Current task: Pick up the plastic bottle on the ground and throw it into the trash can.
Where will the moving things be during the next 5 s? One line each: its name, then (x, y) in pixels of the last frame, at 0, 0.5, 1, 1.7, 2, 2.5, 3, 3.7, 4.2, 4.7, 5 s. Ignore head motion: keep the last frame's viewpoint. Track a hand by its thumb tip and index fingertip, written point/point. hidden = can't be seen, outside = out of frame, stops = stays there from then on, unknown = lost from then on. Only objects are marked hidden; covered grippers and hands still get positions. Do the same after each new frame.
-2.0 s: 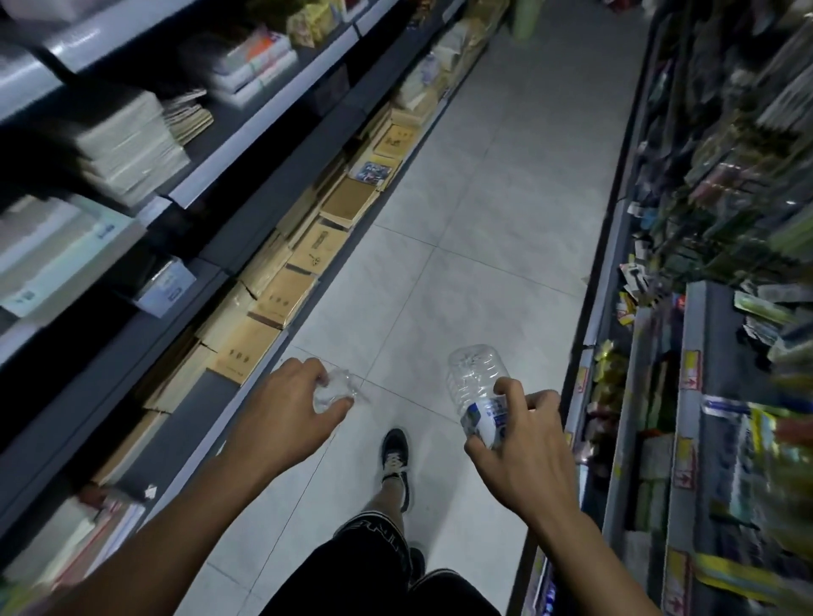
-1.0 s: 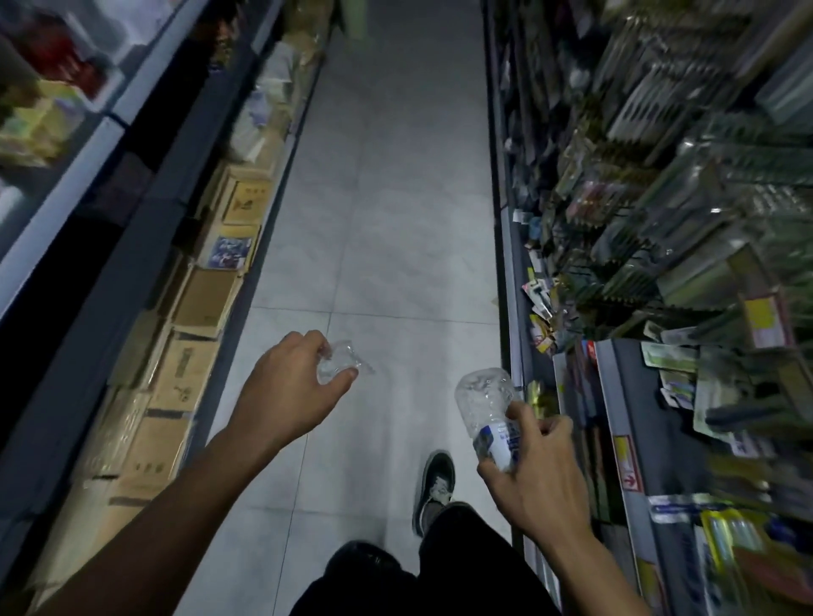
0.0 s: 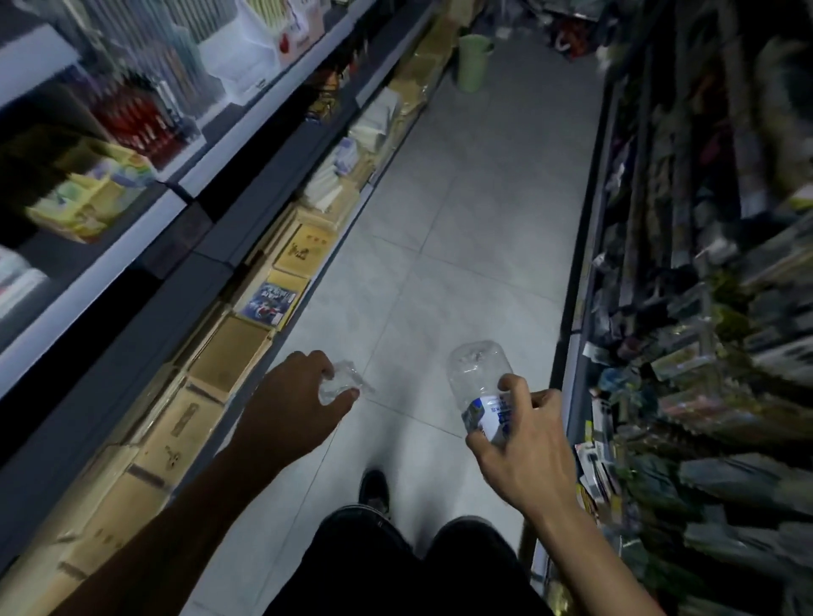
crushed clear plastic bottle with blue label: (339, 384) (451, 248) (484, 175) (473, 66) (507, 43) (553, 15) outside outside outside outside outside
clear plastic bottle with white and blue label: (484, 392) (561, 300) (587, 177) (554, 66) (578, 62) (619, 20) outside outside outside outside outside
left hand: (355, 389)/(331, 377) (467, 255)/(449, 240) (496, 180)/(479, 166) (485, 61)/(468, 62) (517, 44)/(505, 35) (565, 12)/(552, 8) outside outside outside outside outside
right hand: (471, 432)/(498, 384) (542, 331)/(570, 308) (572, 206)/(593, 186) (543, 94)/(560, 74) (565, 85)/(584, 71) (608, 40)/(624, 30) outside outside outside outside outside

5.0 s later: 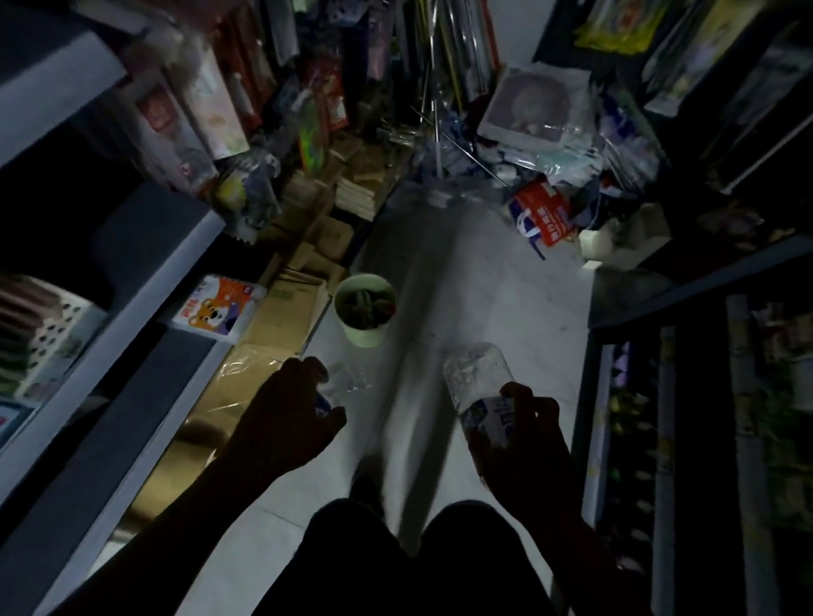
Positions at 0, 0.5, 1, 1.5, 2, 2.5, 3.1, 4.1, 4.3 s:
crushed clear plastic bottle with blue label: (334, 387) (416, 265) (378, 219) (344, 238) (357, 282) (356, 274) (356, 274) hidden hidden
clear plastic bottle with white and blue label: (484, 396) (543, 283) (471, 205) (396, 223) (372, 263) (368, 276) (373, 214) hidden hidden
left hand: (345, 410)/(326, 377) (420, 282)/(404, 258) (388, 233)/(368, 217) (355, 245)/(333, 236) (361, 281)/(348, 288) (363, 298)/(354, 301) (366, 222)/(352, 224) (328, 244)/(299, 257) (367, 359)/(342, 386)
right hand: (465, 431)/(500, 387) (532, 308)/(555, 286) (472, 221)/(480, 204) (401, 234)/(403, 218) (370, 267)/(378, 258) (378, 287)/(375, 274) (398, 213)/(394, 202) (365, 210)/(331, 201) (377, 272)/(332, 269)

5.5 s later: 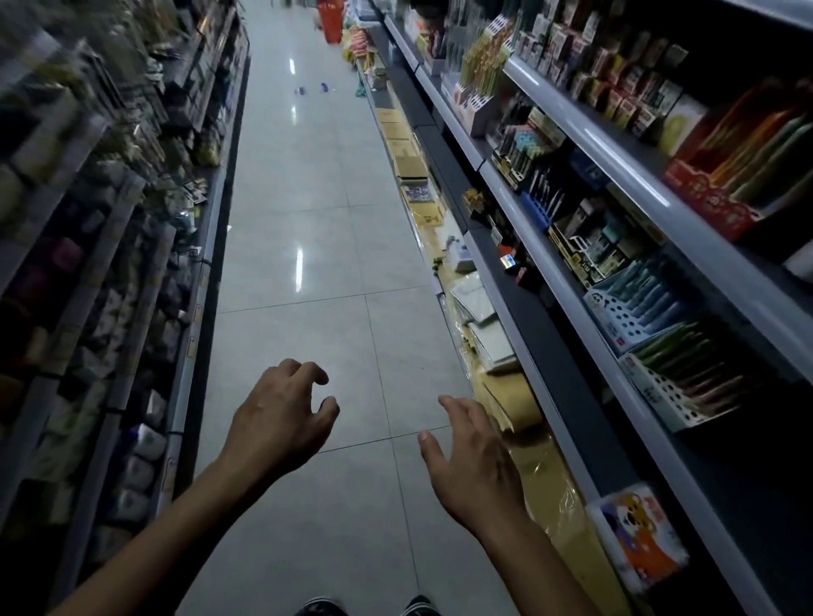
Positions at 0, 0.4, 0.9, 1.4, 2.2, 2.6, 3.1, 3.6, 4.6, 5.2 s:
left hand: (331, 391)/(325, 372) (290, 383)/(279, 369) (228, 278)/(223, 271) (270, 198)/(267, 194) (290, 136)/(284, 138) (263, 106)/(259, 110) (282, 70)/(282, 73) (307, 45)/(305, 48) (274, 13)/(273, 19) outside
right hand: (425, 426)/(440, 389) (391, 371)/(401, 334) (315, 271)/(324, 244) (338, 225)/(352, 211) (346, 132)/(351, 127) (315, 99)/(319, 96) (330, 81)/(337, 80) (346, 55)/(351, 56) (311, 18)/(315, 20) (335, 7)/(339, 8)

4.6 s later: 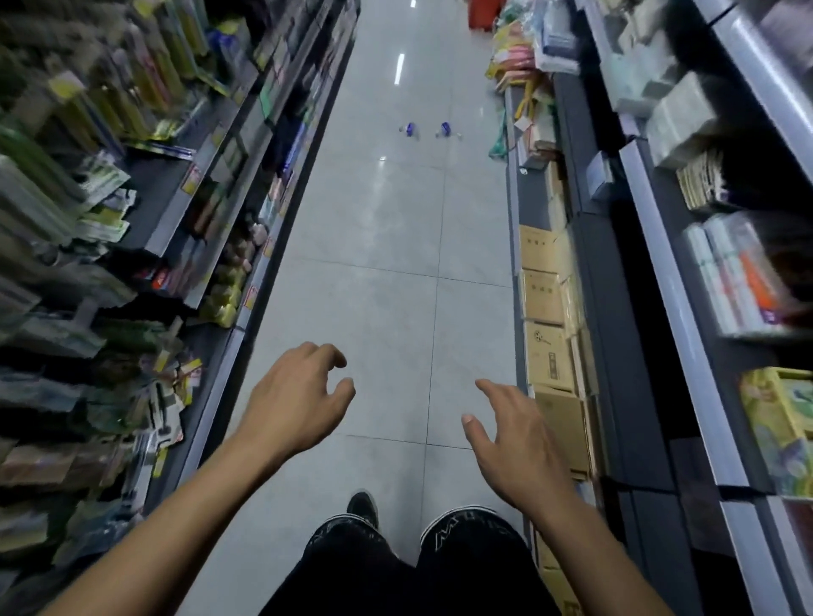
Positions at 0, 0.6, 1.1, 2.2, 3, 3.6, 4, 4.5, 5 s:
left hand: (346, 374)/(342, 356) (460, 210)/(453, 206) (435, 147)/(426, 145) (480, 15)/(475, 18) outside outside outside outside outside
right hand: (469, 410)/(479, 376) (545, 265)/(551, 249) (520, 158)/(521, 146) (535, 56)/(540, 55) outside outside outside outside (459, 12)/(461, 16)

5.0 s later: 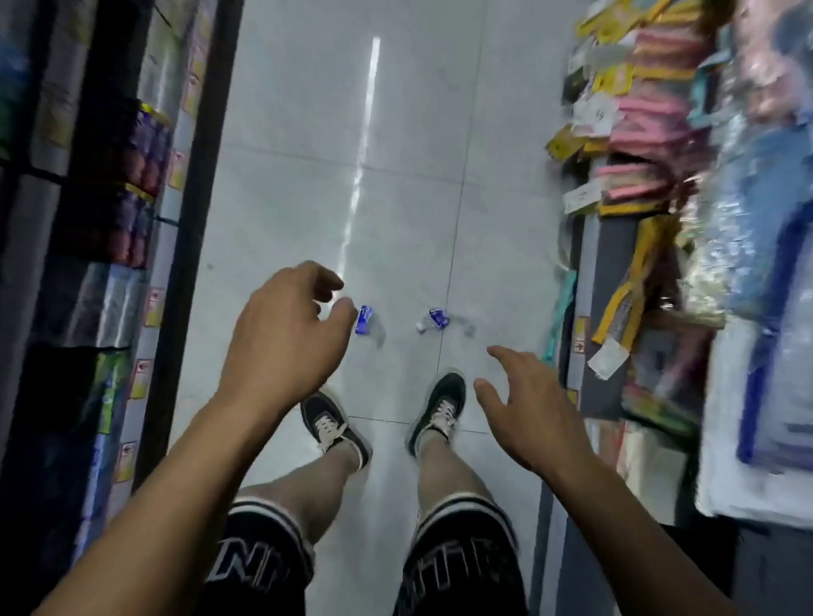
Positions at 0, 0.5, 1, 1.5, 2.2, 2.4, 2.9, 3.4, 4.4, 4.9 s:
crumpled blue-label bottle with white cap: (365, 321) (365, 321) (366, 311) (371, 314) (389, 260) (412, 197) (619, 67) outside hidden hidden
crumpled blue-label bottle with white cap: (443, 319) (443, 319) (439, 310) (438, 320) (539, 360) (635, 360) outside outside outside hidden
left hand: (343, 293)/(341, 277) (386, 325)/(379, 311) (382, 329)/(377, 313) (380, 338)/(386, 310) (389, 363)/(423, 276) (422, 383)/(481, 224) (549, 306)/(768, 85) (761, 532)/outside unknown
right hand: (481, 375)/(491, 342) (438, 336)/(440, 309) (440, 320)/(431, 298) (443, 328)/(443, 313) (539, 385)/(552, 335) (630, 399)/(664, 333) outside outside outside unknown

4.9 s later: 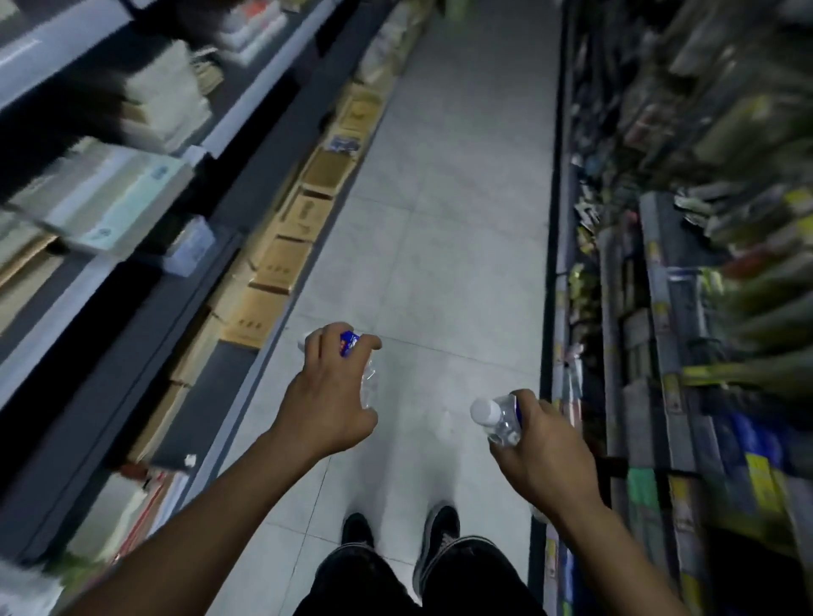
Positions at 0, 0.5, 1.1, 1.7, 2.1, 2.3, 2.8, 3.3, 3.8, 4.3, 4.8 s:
crumpled blue-label bottle with white cap: (349, 348) (434, 328) (371, 276) (408, 136) (473, 87) (486, 68) (465, 40) outside outside outside outside
crumpled blue-label bottle with white cap: (509, 420) (582, 415) (533, 284) (526, 188) (570, 151) (580, 124) (557, 45) (558, 13) outside outside outside
left hand: (370, 413)/(376, 344) (440, 394)/(459, 331) (395, 334)/(394, 275) (417, 179)/(426, 136) (476, 126)/(489, 90) (491, 107)/(502, 71) (480, 75)/(479, 40) (484, 11)/outside outside outside outside
right hand: (497, 436)/(510, 410) (568, 423)/(583, 404) (523, 293)/(532, 277) (514, 194)/(525, 183) (558, 155)/(570, 148) (570, 129)/(580, 122) (550, 51)/(557, 41) (549, 17)/(558, 9) (576, 1)/outside outside outside

